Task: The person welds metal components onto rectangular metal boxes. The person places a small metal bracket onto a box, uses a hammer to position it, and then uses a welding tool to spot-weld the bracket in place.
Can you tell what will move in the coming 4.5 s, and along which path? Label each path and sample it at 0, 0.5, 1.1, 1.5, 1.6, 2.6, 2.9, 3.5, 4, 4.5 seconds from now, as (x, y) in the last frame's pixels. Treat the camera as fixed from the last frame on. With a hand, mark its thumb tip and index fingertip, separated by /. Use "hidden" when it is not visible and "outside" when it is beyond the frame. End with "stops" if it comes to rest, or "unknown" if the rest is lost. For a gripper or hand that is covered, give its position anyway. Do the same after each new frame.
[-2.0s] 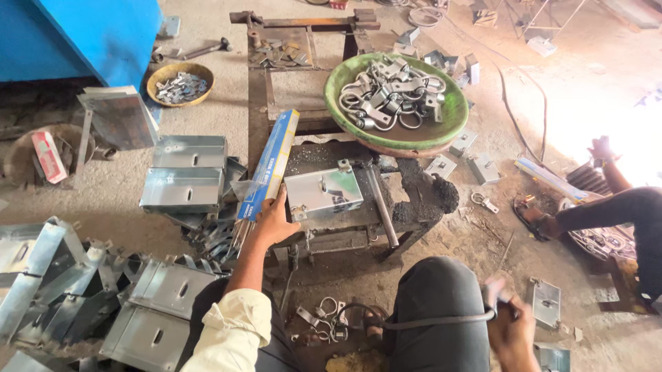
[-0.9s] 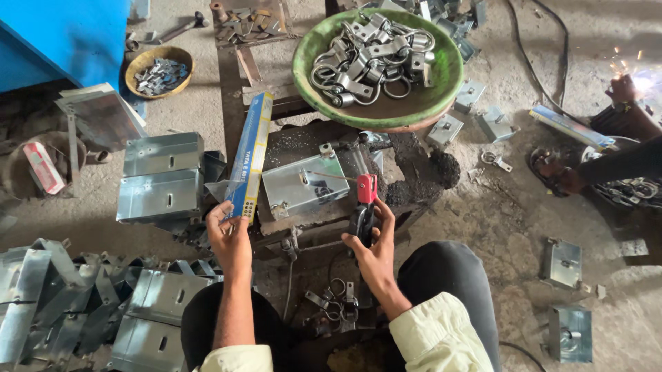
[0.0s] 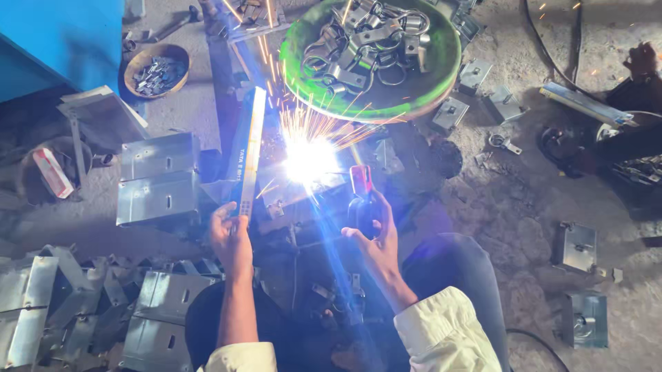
red and black welding electrode holder: (361, 198) (362, 194) (366, 196) (399, 187) (384, 198) (301, 239) (298, 239) (298, 236) (299, 233) (294, 238)
left hand: (243, 217)/(233, 204) (243, 219)/(235, 207) (246, 220)/(238, 208) (250, 216)/(242, 206) (251, 216)/(243, 206) (227, 220)/(217, 213) (229, 218)/(217, 212) (225, 217)/(212, 211) (220, 221)/(206, 215) (216, 222)/(206, 219)
right hand: (347, 232)/(372, 187) (350, 228)/(370, 181) (352, 227)/(367, 187) (387, 216)/(401, 179) (382, 228)/(391, 182) (316, 270)/(298, 243) (314, 270)/(294, 241) (311, 271)/(290, 240) (311, 268)/(298, 243) (308, 268)/(287, 246)

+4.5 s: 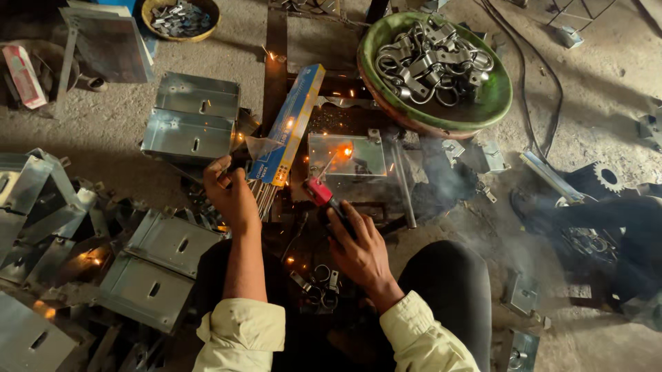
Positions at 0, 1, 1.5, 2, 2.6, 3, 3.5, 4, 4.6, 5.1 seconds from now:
red and black welding electrode holder: (330, 206) (332, 197) (329, 197) (459, 186) (505, 308) (516, 303) stops
rectangular metal box with fitted latch: (346, 156) (346, 156) (346, 156) (346, 156) (352, 157) (376, 163) (571, 225) outside hidden hidden
left hand: (238, 168)/(228, 161) (242, 170)/(232, 158) (240, 169)/(229, 157) (282, 173)/(275, 147) (312, 185)/(304, 133) (343, 181)/(310, 167) (532, 281)/(509, 264) (231, 258)/(249, 242) (171, 256)/(172, 251) (115, 304)/(70, 309)
right hand: (333, 238)/(330, 210) (335, 235)/(331, 201) (332, 234)/(329, 200) (449, 225)/(456, 194) (514, 309)/(483, 306) (534, 297)/(532, 283) (522, 274)/(532, 271) (506, 367)/outside (617, 190)/(623, 182) (333, 282)/(327, 266)

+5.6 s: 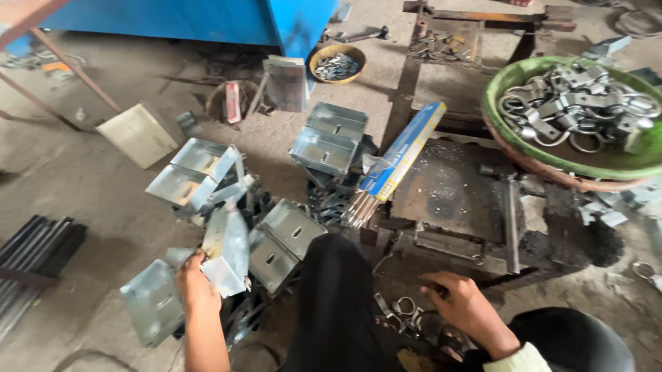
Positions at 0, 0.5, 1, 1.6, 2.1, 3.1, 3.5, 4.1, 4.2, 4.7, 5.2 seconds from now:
rectangular slotted metal box: (225, 251) (448, 182) (456, 187) (450, 223) (441, 209) (473, 214) (472, 213) (466, 212) (466, 211) (464, 219) (457, 223)
metal ring latch bracket: hidden hidden hidden (546, 113) (537, 134) (451, 216) (460, 224) (458, 223) (457, 221) (456, 230) (457, 229)
left hand: (204, 251)/(209, 249) (434, 212)/(433, 199) (444, 237)/(456, 212) (480, 263)/(483, 249) (471, 220)/(465, 200) (452, 244)/(458, 234) (465, 270)/(465, 242) (460, 264)/(462, 254) (460, 267)/(461, 253) (455, 278)/(459, 249) (454, 274)/(458, 250)
right hand: (424, 290)/(422, 276) (456, 269)/(456, 257) (486, 256)/(488, 242) (541, 125)/(554, 112) (549, 147)/(549, 148) (477, 220)/(477, 208) (499, 221)/(512, 216) (461, 229)/(462, 208) (461, 228)/(461, 208) (500, 225)/(518, 193) (505, 244)/(515, 241)

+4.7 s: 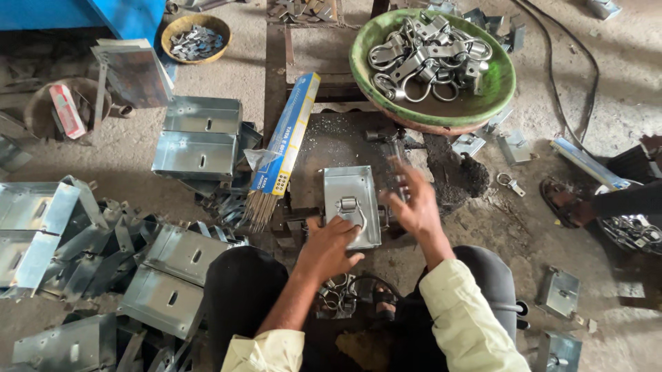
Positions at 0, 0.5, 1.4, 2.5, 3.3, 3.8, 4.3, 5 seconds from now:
rectangular slotted metal box: (352, 207) (348, 209) (355, 203) (351, 200) (354, 165) (349, 161) stops
metal ring latch bracket: (351, 212) (351, 210) (360, 208) (351, 208) (359, 188) (363, 179) stops
metal-handled hammer: (401, 165) (404, 176) (500, 305) (396, 198) (417, 211) (396, 204) (376, 196) (395, 188)
left hand: (360, 259)/(357, 230) (358, 255)/(357, 231) (368, 249)/(366, 228) (365, 249)/(360, 235) (357, 139)/(348, 153) (350, 122)/(340, 141) stops
right hand: (386, 199)/(395, 164) (396, 210)/(403, 202) (412, 277)/(415, 254) (396, 244)/(405, 211) (410, 236)/(421, 215) (399, 245)/(408, 218) (389, 232)/(391, 206) (400, 212)/(404, 191)

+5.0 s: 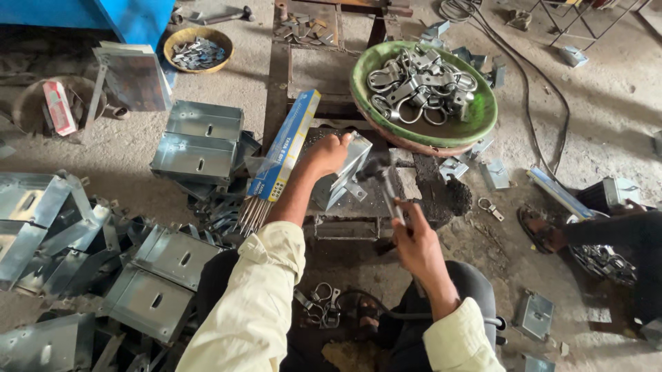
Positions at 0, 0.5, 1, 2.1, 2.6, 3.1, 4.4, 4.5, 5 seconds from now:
rectangular slotted metal box: (343, 169) (322, 167) (327, 170) (356, 223) (362, 217) (355, 218) (339, 169) (342, 172) (342, 176)
metal ring latch bracket: (356, 191) hidden hidden (354, 205) (365, 210) (355, 229) (339, 161) (342, 165) (339, 170)
left hand: (349, 132)/(338, 149) (303, 170)/(309, 167) (316, 195)/(316, 192) (359, 191)/(355, 190) (369, 218)/(366, 212) (367, 265)/(359, 245) (330, 171)/(327, 150) (337, 172)/(335, 150) (340, 173)/(336, 154)
right hand: (394, 220)/(398, 201) (390, 207)/(393, 190) (539, 329)/(537, 324) (509, 334)/(514, 323) (523, 316)/(527, 304) (467, 293)/(469, 277) (499, 248)/(505, 245) (536, 306)/(537, 320) (475, 325)/(501, 306)

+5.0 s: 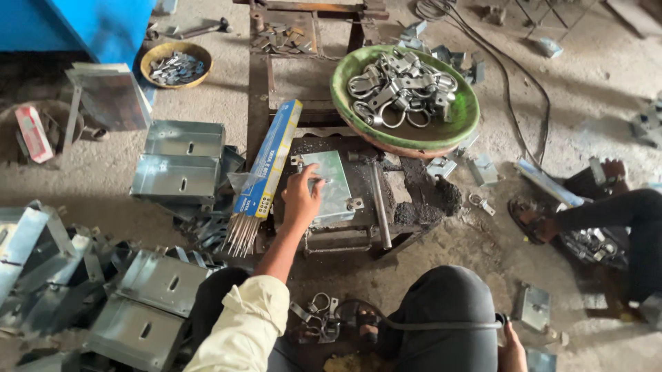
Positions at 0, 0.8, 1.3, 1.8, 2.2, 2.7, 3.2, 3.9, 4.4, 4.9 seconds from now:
red and black welding electrode holder: (504, 324) (527, 267) (434, 214) (392, 220) (381, 220) (373, 221) (367, 221) (363, 221) (363, 219) (379, 218)
left hand: (323, 184)/(316, 166) (321, 174)/(322, 169) (320, 176)/(318, 171) (322, 173)/(320, 171) (319, 173)/(318, 173) stops
right hand: (474, 322)/(498, 300) (529, 268)/(528, 258) (407, 234)/(428, 216) (374, 244)/(400, 212) (368, 239)/(392, 214) (350, 244)/(380, 217) (346, 246)/(377, 217) (341, 246)/(371, 217) (342, 246)/(371, 218) (354, 240)/(387, 215)

